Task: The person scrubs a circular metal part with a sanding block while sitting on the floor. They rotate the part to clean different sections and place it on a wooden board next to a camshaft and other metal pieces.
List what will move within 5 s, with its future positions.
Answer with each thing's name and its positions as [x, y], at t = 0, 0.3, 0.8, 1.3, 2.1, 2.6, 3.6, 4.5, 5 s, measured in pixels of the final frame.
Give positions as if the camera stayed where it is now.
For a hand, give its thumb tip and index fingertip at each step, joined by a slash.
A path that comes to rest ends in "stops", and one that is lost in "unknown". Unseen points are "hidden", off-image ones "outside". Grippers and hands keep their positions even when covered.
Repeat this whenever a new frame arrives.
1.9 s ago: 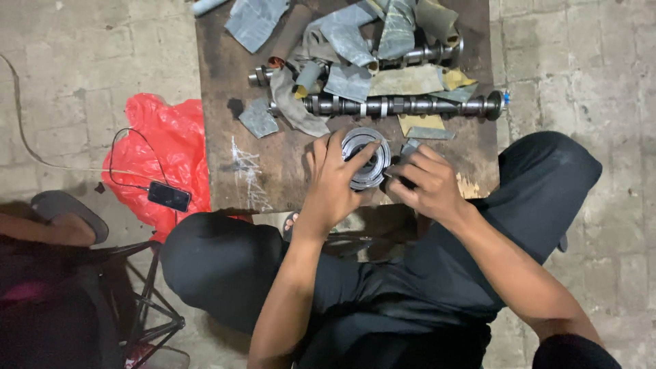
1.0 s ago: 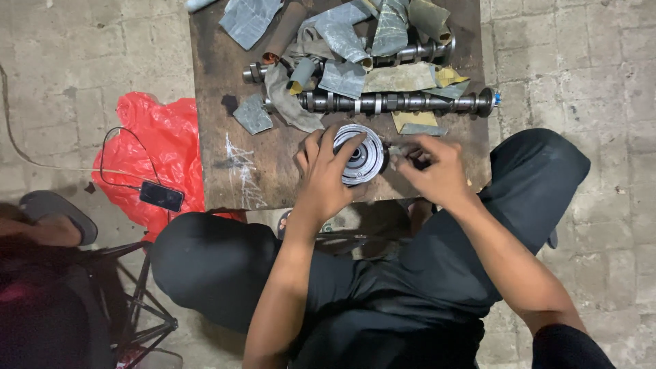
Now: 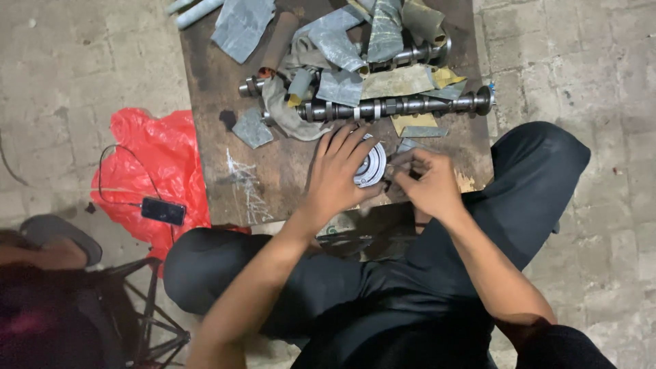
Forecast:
small dark sanding piece: [391, 170] [386, 168] [385, 166] [383, 165] [387, 165] [386, 167] [378, 141] [378, 142] [378, 150]
right hand: [398, 172]/[388, 162] [387, 171]/[384, 165] [382, 169]/[382, 162] [380, 168]/[382, 163] [390, 168]/[387, 162] [393, 172]/[385, 164] [383, 146]/[376, 137] [380, 150]/[379, 144] [382, 162]/[385, 156]

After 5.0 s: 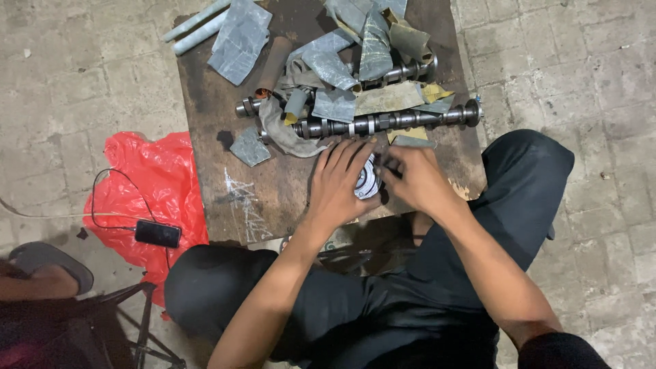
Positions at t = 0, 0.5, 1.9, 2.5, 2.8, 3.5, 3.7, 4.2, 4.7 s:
right hand: [384, 174]/[387, 168] [381, 172]/[385, 166] [381, 180]/[385, 174] [383, 177]/[384, 171] [378, 162]/[381, 157] [383, 176]/[382, 169] [380, 172]/[380, 168] [380, 163]/[380, 157] [386, 183]/[386, 177]

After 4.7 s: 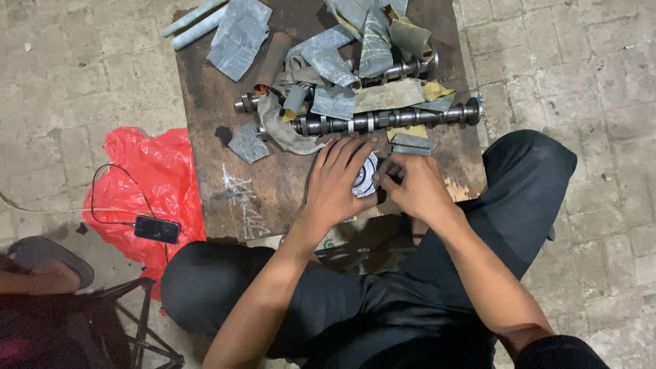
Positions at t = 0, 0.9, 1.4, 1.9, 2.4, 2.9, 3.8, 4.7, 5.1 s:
small dark sanding piece: [380, 172] [378, 156] [377, 156] [383, 178] [377, 159] [377, 155] [380, 175] [378, 161] [383, 174]
right hand: [385, 182]/[385, 176] [376, 161]/[376, 153] [380, 165]/[378, 159] [386, 186]/[385, 181] [378, 171]/[381, 167] [372, 161]/[376, 157] [382, 183]/[385, 179] [379, 168]/[380, 163] [390, 182]/[389, 175]

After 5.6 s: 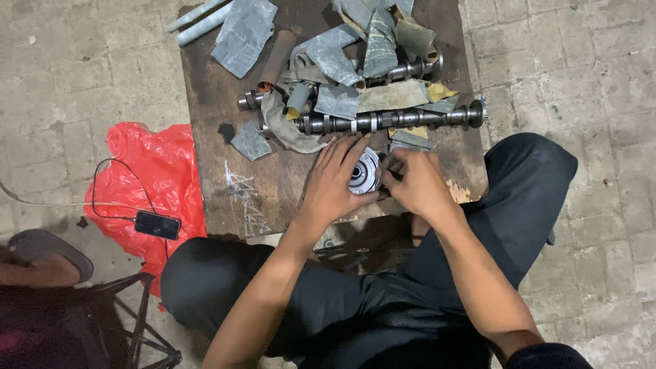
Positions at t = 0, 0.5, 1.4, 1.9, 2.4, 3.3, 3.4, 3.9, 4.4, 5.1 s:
right hand: [384, 178]/[383, 173] [384, 166]/[383, 163] [386, 176]/[389, 174] [386, 178]/[387, 174] [387, 183]/[389, 176] [381, 165]/[382, 161] stops

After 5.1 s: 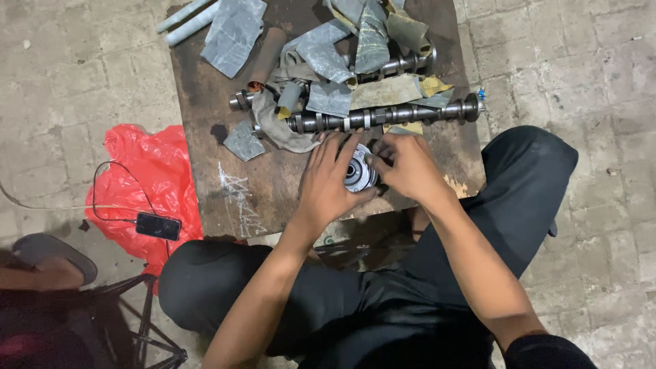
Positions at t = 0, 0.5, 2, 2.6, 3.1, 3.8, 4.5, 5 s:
small dark sanding piece: [371, 155] [369, 152] [381, 170] [381, 174] [382, 170] [383, 164] [379, 172] [382, 166]
left hand: [374, 192]/[359, 134] [374, 191]/[361, 133] [362, 174]/[348, 165] [360, 177]/[359, 167] [362, 178]/[347, 165] [359, 179]/[359, 165] [360, 175]/[354, 163] [364, 177]/[360, 164]
right hand: [372, 164]/[375, 156] [372, 159]/[374, 152] [386, 178]/[387, 171] [380, 181]/[389, 175] [383, 175]/[390, 170] [384, 169]/[386, 167] [381, 180]/[385, 176] [387, 171]/[390, 168]

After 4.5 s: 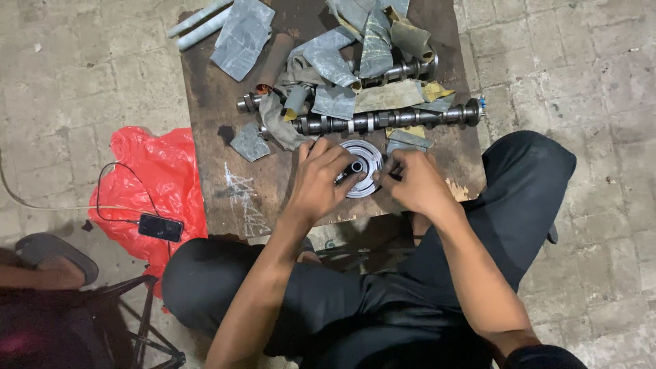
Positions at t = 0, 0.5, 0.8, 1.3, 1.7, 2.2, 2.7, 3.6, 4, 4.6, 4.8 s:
small dark sanding piece: [380, 173] [384, 167] [383, 167] [379, 181] [382, 180] [384, 179] [383, 178] [379, 166] [376, 161] [375, 160] [382, 176]
left hand: [362, 175]/[356, 164] [365, 178]/[362, 165] [370, 175]/[358, 165] [364, 177]/[362, 165] [370, 185]/[359, 162] [375, 202]/[360, 149] [370, 202]/[361, 148] [371, 201]/[363, 145] [371, 202]/[364, 146] [372, 203]/[362, 145] [370, 202]/[360, 142]
right hand: [382, 181]/[386, 177] [389, 172]/[392, 169] [388, 173]/[390, 167] [379, 192]/[379, 184] [385, 188]/[385, 179] [387, 184]/[389, 175] [386, 185]/[385, 177] [383, 172]/[383, 166] [379, 166]/[380, 163] [378, 166]/[378, 162] [387, 182]/[390, 178]

